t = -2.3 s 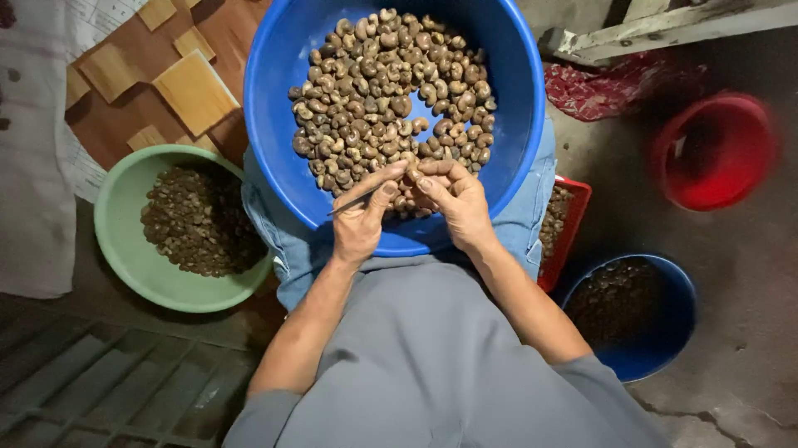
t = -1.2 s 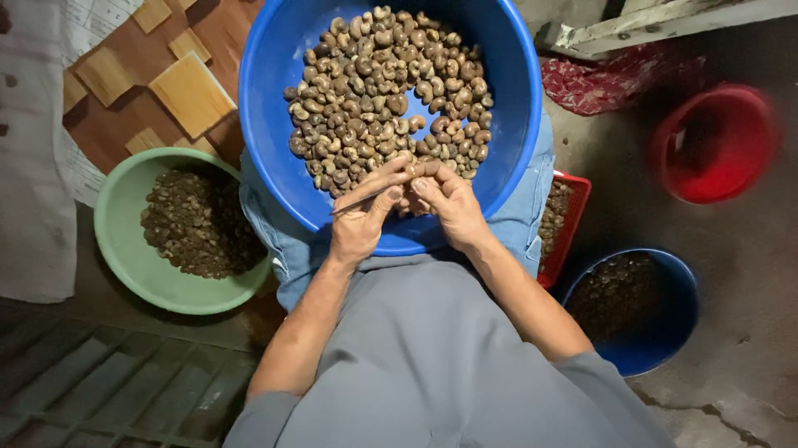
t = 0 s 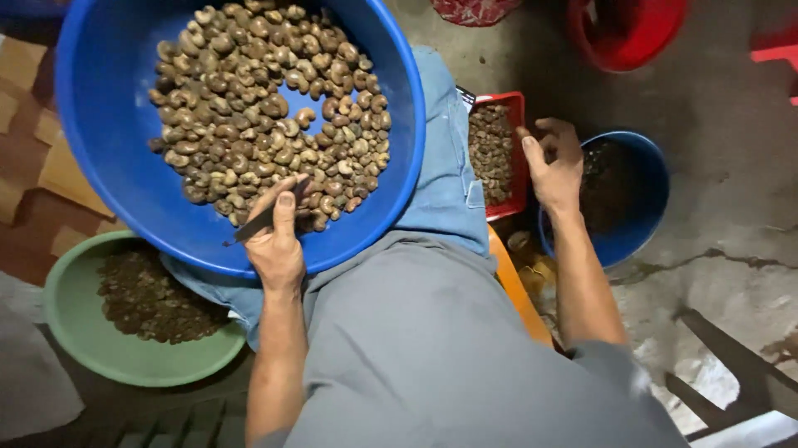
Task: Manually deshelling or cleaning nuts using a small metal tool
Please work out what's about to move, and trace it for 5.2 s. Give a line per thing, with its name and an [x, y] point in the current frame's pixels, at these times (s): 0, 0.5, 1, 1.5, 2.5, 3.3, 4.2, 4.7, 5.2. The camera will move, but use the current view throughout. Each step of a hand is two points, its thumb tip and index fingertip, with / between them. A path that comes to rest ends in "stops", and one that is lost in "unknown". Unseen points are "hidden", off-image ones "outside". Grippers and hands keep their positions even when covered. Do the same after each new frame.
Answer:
small dark metal knife: [266, 217] [264, 220] [263, 223] [264, 222] [257, 228] [256, 244] [227, 239] [228, 242] [237, 238]
brown cashew nut: hidden hidden hidden hidden [304, 186] [301, 209] [283, 191] [279, 192] [283, 185]
left hand: [288, 194]/[293, 182] [283, 200]/[288, 187] [282, 202]/[291, 187] [287, 197]/[291, 186] [274, 218]/[279, 199] [283, 229]/[282, 213] [255, 211]/[256, 192] [252, 213]/[256, 193] [262, 209]/[262, 190]
right hand: [528, 139]/[540, 126] outside [509, 426]/[532, 379] [310, 111]/[300, 100] [314, 190]/[300, 169] [318, 210]/[294, 176] [299, 201]/[279, 165] [300, 199]/[274, 166] [300, 192]/[284, 163]

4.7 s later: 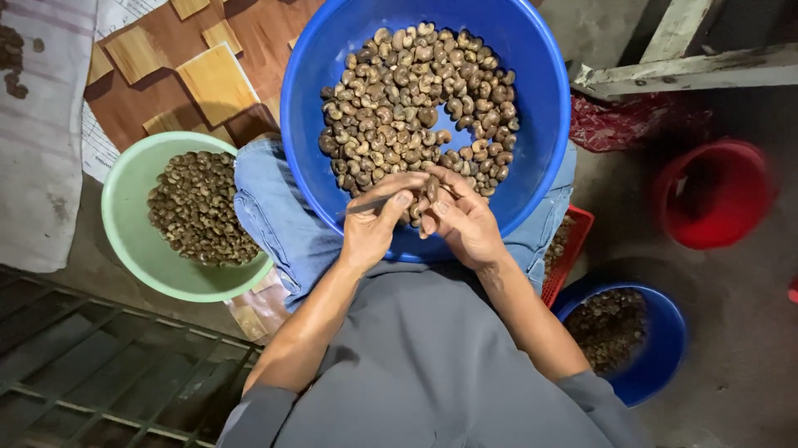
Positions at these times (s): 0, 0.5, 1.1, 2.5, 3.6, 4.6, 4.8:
brown cashew nut: [430, 189] [431, 186] [434, 185] [429, 194] [613, 220] hidden hidden
left hand: [408, 193]/[420, 181] [413, 194]/[422, 181] [418, 204]/[428, 193] [414, 194]/[422, 184] [405, 186]/[415, 177] [389, 188]/[397, 176] [393, 187]/[402, 174]
right hand: [438, 203]/[431, 168] [435, 198]/[434, 170] [433, 201]/[435, 171] [426, 209]/[438, 182] [605, 212]/[612, 204] [441, 183]/[438, 164] [436, 186]/[437, 171]

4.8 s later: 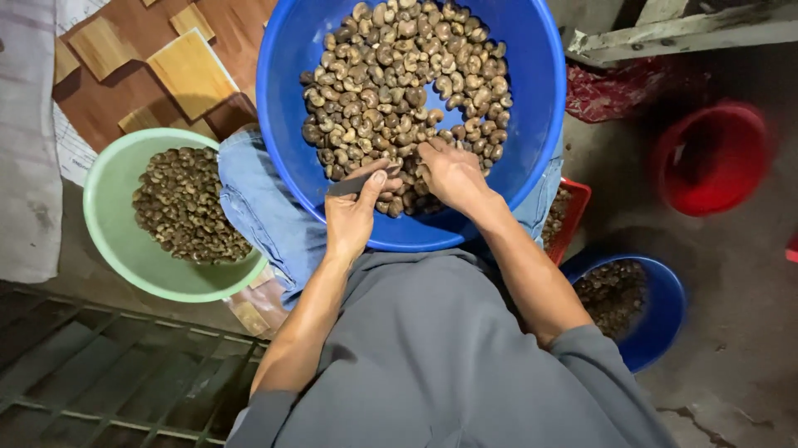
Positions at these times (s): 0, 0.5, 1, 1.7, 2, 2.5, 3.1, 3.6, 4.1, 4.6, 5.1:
small dark metal knife: [357, 183] [369, 190] [371, 192] [365, 193] [362, 194] [365, 197] [372, 196] [371, 198] stops
tan cashew nut: hidden [420, 164] [419, 169] [418, 170] [418, 168] [417, 174] [418, 176] [418, 178] [420, 175] [419, 180] [421, 182]
left hand: [380, 175]/[388, 161] [400, 176]/[408, 163] [406, 183]/[414, 170] [400, 179]/[406, 167] [396, 180]/[403, 168] [399, 181]/[407, 168] [400, 183]/[408, 169] [404, 185]/[411, 173] [409, 186]/[415, 174] stops
right hand: [425, 170]/[425, 154] [428, 173]/[419, 154] [425, 179]/[420, 161] [426, 178]/[420, 162] [429, 178]/[419, 166] [424, 183]/[423, 166] [427, 181]/[425, 165] [420, 189]/[420, 162] stops

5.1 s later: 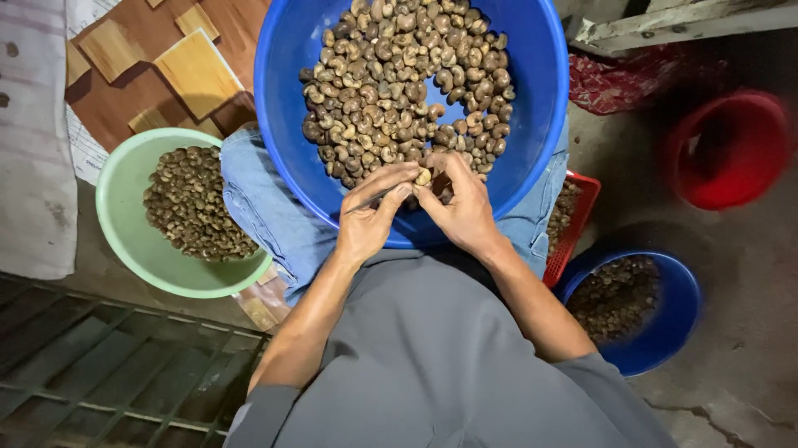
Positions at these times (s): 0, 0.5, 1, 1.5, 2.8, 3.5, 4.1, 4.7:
small dark metal knife: [375, 199] [378, 184] [382, 180] [356, 183] [376, 186] [373, 186] [376, 192] [379, 196]
tan cashew nut: [423, 178] [599, 159] [615, 210] hidden hidden hidden hidden hidden
left hand: [410, 186]/[417, 172] [402, 174]/[410, 166] [408, 171]/[413, 160] [376, 172]/[388, 158] [408, 175]/[416, 164] stops
right hand: [420, 185]/[428, 162] [580, 163]/[610, 148] [598, 202]/[617, 195] [420, 167]/[425, 156] [418, 182]/[428, 158] [421, 181]/[426, 159] [441, 162]/[420, 163] [440, 163]/[422, 164]

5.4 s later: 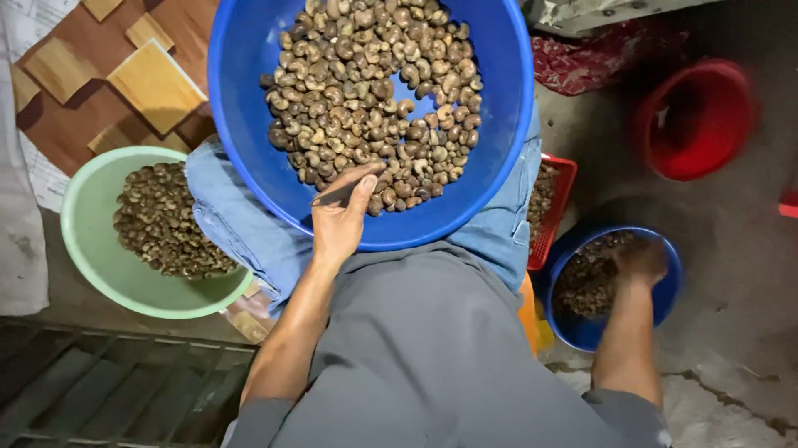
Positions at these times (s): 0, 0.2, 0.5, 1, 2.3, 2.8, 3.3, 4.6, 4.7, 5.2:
small dark metal knife: [343, 192] [342, 188] [338, 189] [317, 189] [340, 194] [337, 198] [328, 208] [347, 205] [336, 205] [334, 209]
left hand: [373, 183]/[378, 169] [368, 180]/[373, 165] [362, 176]/[368, 161] [339, 176]/[346, 160] [364, 194]/[370, 173] [365, 198]/[375, 180] [364, 193]/[368, 179] [375, 190]/[382, 173] [365, 188]/[375, 173] [364, 192]/[372, 178]
right hand: [625, 246]/[631, 244] [606, 240]/[618, 235] [504, 133]/[506, 114] [387, 122]/[389, 114] [399, 180]/[401, 164] [395, 182]/[402, 170] [410, 172]/[413, 157] [392, 187]/[393, 168] [391, 188]/[391, 170] [393, 183]/[384, 168]

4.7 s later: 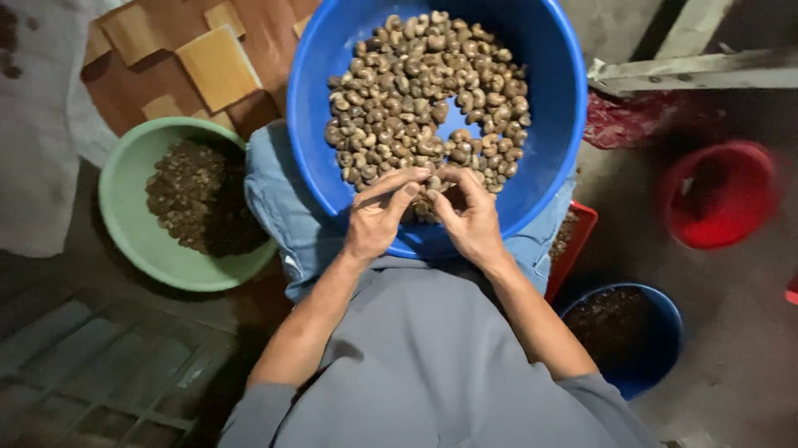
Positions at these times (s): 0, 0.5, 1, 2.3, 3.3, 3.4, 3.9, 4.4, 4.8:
small dark metal knife: [385, 197] [383, 199] [386, 200] [370, 187] [342, 195] [335, 196] [343, 189] [351, 207] [354, 200]
brown cashew nut: hidden hidden hidden hidden hidden hidden [404, 164] [400, 185] [406, 183]
left hand: [416, 185]/[427, 174] [414, 189]/[425, 177] [420, 190]/[431, 180] [397, 180]/[407, 169] [364, 182]/[375, 164] [355, 181]/[364, 164] [362, 180]/[369, 165] [378, 201]/[385, 183] [389, 189]/[398, 180]
right hand: [434, 193]/[437, 177] [437, 188]/[432, 173] [433, 191]/[438, 172] [610, 232]/[634, 223] [414, 146]/[404, 128] [386, 153]/[370, 130] [412, 170]/[406, 167] [414, 188]/[413, 163] [406, 200]/[411, 170]

